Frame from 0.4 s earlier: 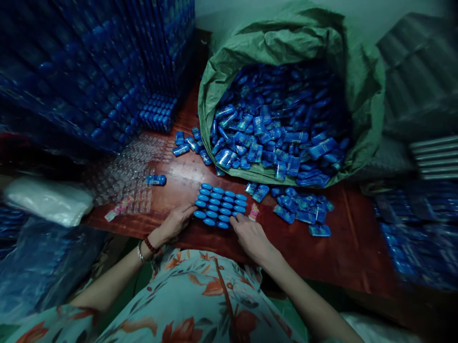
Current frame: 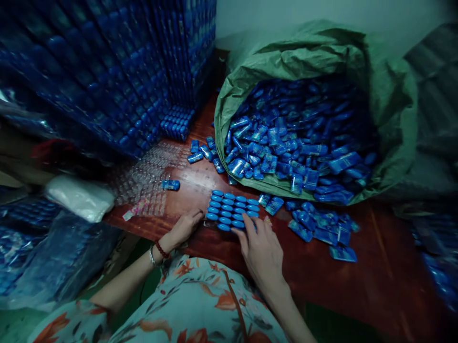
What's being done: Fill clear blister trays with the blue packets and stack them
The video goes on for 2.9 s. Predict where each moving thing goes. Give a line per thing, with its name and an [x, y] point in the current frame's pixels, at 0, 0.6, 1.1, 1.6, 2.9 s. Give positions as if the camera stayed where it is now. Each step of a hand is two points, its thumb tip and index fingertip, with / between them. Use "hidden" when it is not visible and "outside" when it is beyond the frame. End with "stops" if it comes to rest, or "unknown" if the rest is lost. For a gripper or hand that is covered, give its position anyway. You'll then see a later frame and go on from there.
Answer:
blue packet: [274, 206] [274, 206] [273, 203] [262, 208] [243, 234]
blue packet: [264, 200] [264, 200] [264, 200] [260, 197] [204, 222]
blue packet: [170, 185] [170, 179] [178, 176] stops
left hand: [200, 217]/[203, 223] [171, 187]/[178, 182] [183, 183]/[188, 174] [252, 193]/[249, 198] [199, 224]/[205, 221]
right hand: [233, 227]/[238, 212] [225, 212]/[222, 203] [268, 204]/[277, 195] [265, 214]/[261, 198] [250, 241]/[240, 239]

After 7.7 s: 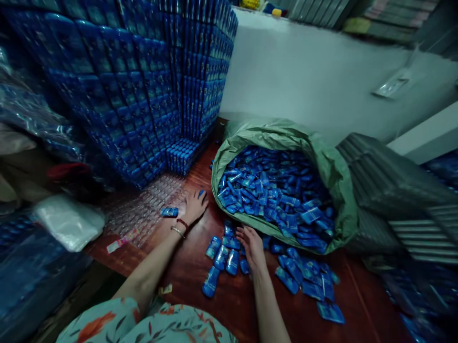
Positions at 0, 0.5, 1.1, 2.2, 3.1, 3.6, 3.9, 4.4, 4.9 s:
clear blister tray: hidden hidden [148, 214] [162, 249] [197, 261] [197, 261] [197, 261] [195, 263] [192, 266]
blue packet: [170, 212] [170, 212] [176, 222] [190, 235] [193, 222] [185, 222] [188, 233] [195, 236] [194, 236]
blue packet: hidden hidden hidden [226, 233] [224, 230] [212, 235] [206, 241] stops
left hand: [206, 199]/[205, 192] [206, 218]/[209, 210] [190, 226]/[199, 222] [182, 257]/[191, 244] [195, 228]/[192, 220] [187, 224]/[184, 223] [189, 237]/[187, 229] [184, 239]/[195, 237] [188, 243]/[193, 247]
right hand: [243, 227]/[243, 225] [236, 246]/[234, 235] [223, 268]/[216, 255] [194, 256]/[190, 239] [218, 235]/[225, 225] [213, 238]/[213, 232] [211, 247]/[202, 239] [214, 248]/[203, 240] [210, 253]/[200, 247]

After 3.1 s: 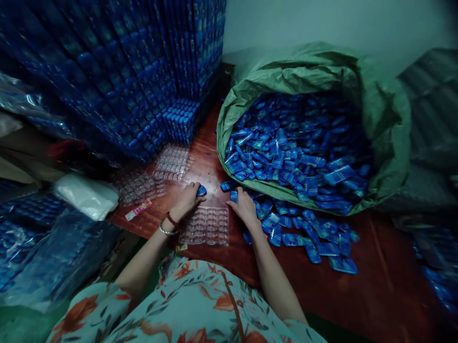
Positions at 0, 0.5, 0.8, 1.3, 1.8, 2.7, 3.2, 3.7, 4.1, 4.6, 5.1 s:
clear blister tray: [205, 226] [205, 226] [205, 226] [205, 228] [203, 230] [204, 228] [204, 228] [204, 227] [209, 221] [211, 213] [211, 213]
blue packet: [201, 191] [191, 191] [195, 202] [202, 204] [200, 205] [208, 203] stops
blue packet: [234, 196] [220, 202] [214, 208] [214, 208] [214, 210] [217, 207] stops
blue packet: [228, 185] [228, 185] [228, 185] [228, 185] [228, 185] [231, 181] [182, 202] [198, 213] [202, 207] [213, 201] [213, 201]
blue packet: hidden hidden hidden [249, 217] [249, 217] [246, 215] [220, 217] [214, 213] [225, 202] stops
blue packet: hidden hidden hidden hidden hidden hidden [253, 235] [253, 235] [255, 234] [257, 234] [205, 214]
blue packet: hidden hidden hidden hidden hidden hidden hidden hidden [269, 222] [268, 219] [234, 212]
left hand: [204, 196]/[201, 189] [194, 193]/[192, 192] [198, 205]/[196, 197] [194, 207]/[204, 204] [197, 210]/[204, 213] [232, 186]/[230, 182] [181, 204]/[179, 201] [194, 221]/[204, 215] [198, 216]/[208, 209] [249, 242]/[256, 227] [200, 220]/[206, 211]
right hand: [228, 201]/[235, 191] [223, 204]/[222, 199] [221, 212]/[211, 206] [224, 213]/[213, 207] [221, 218]/[211, 213] [247, 219]/[248, 217] [225, 226]/[216, 219] [215, 218]/[209, 215] [240, 232]/[232, 220] [263, 221]/[272, 210] [241, 218]/[235, 209]

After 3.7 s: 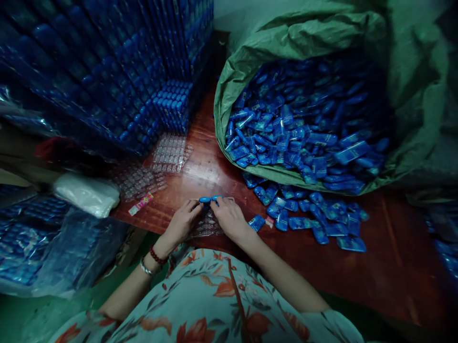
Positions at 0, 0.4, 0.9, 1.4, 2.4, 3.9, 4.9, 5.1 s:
clear blister tray: [208, 218] [212, 212] [214, 204] [214, 204] [214, 206] [214, 204] [213, 200] [213, 199]
blue packet: [200, 206] [204, 199] [216, 189] stops
blue packet: [215, 206] [222, 188] stops
blue packet: [256, 223] [258, 222] [261, 221] [206, 206] [206, 198] [209, 198] [207, 192] [207, 192]
blue packet: hidden [274, 208] [272, 205] [237, 201] [219, 202] [221, 200] [219, 194] [219, 194]
left hand: [196, 213]/[206, 206] [200, 208]/[210, 200] [254, 229]/[261, 214] [203, 212]/[208, 202] [208, 206]/[217, 196] [197, 207]/[205, 203] [206, 206]/[213, 200] [210, 212]/[219, 204]
right hand: [217, 208]/[211, 206] [244, 221]/[236, 209] [267, 207]/[277, 195] [244, 206]/[238, 198] [245, 205]/[242, 194] [229, 212]/[220, 207] [239, 219]/[228, 203] [281, 233]/[278, 225]

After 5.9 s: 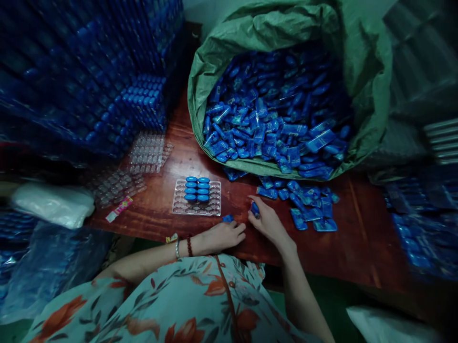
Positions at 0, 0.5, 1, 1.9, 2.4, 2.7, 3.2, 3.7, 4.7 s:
blue packet: [228, 220] [221, 219] [185, 217] [186, 194] stops
blue packet: [255, 209] [210, 200] [220, 206] [198, 201] [198, 199] stops
blue packet: hidden hidden hidden [231, 174] [228, 175] [225, 205] [226, 203] [215, 218] [183, 223]
blue packet: hidden hidden hidden [239, 173] [240, 175] [246, 202] [244, 208] [240, 213] [199, 202]
left hand: [236, 236]/[238, 238] [215, 235]/[221, 234] [180, 219]/[182, 210] [183, 207]/[193, 202] [201, 207]/[207, 193] [200, 206]/[205, 191] [224, 218]/[236, 214] [214, 236]/[221, 232] [177, 225]/[182, 215]
right hand: [251, 210]/[248, 197] [212, 201]/[211, 193] [221, 207]/[221, 201] [199, 207]/[197, 203] [225, 183]/[225, 171] [227, 216]/[226, 200] [261, 212]/[246, 200] [243, 217]/[243, 211] [204, 207]/[197, 210]

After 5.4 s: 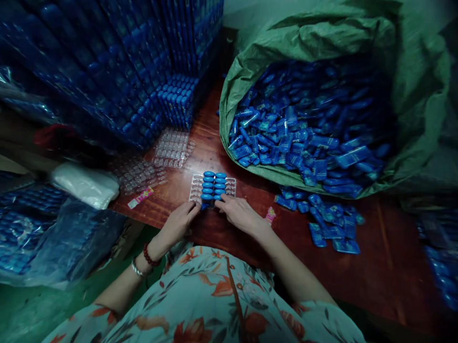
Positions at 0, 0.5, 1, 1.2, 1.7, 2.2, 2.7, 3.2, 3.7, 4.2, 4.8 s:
clear blister tray: [213, 191] [212, 190] [216, 192] [218, 195] [233, 215] [239, 224] [236, 220] stops
blue packet: [203, 205] [206, 197] hidden hidden hidden hidden [224, 229] stops
blue packet: [218, 203] [216, 199] hidden hidden hidden [236, 237] stops
blue packet: hidden hidden hidden hidden [264, 187] [264, 187] [239, 179] [210, 181] [210, 178] [220, 190] [221, 194]
blue packet: hidden hidden hidden hidden hidden hidden [254, 193] [236, 179] [271, 206] [266, 209] [254, 210]
left hand: [190, 219]/[204, 206] [204, 207]/[209, 207] [215, 199]/[219, 182] [230, 200]/[230, 181] [243, 222]/[245, 201] [238, 214]/[244, 201] [232, 189]/[238, 188] [212, 185]/[208, 179] [213, 185]/[213, 177] [221, 192]/[225, 189] [216, 196]/[224, 198]
right hand: [222, 206]/[217, 209] [218, 208]/[214, 205] [222, 211]/[216, 203] [277, 206]/[277, 198] [282, 192]/[287, 188] [262, 184]/[260, 175] [257, 196]/[252, 190] [234, 185]/[232, 173] [274, 205]/[272, 197] [270, 223]/[254, 207] [261, 214]/[253, 202]

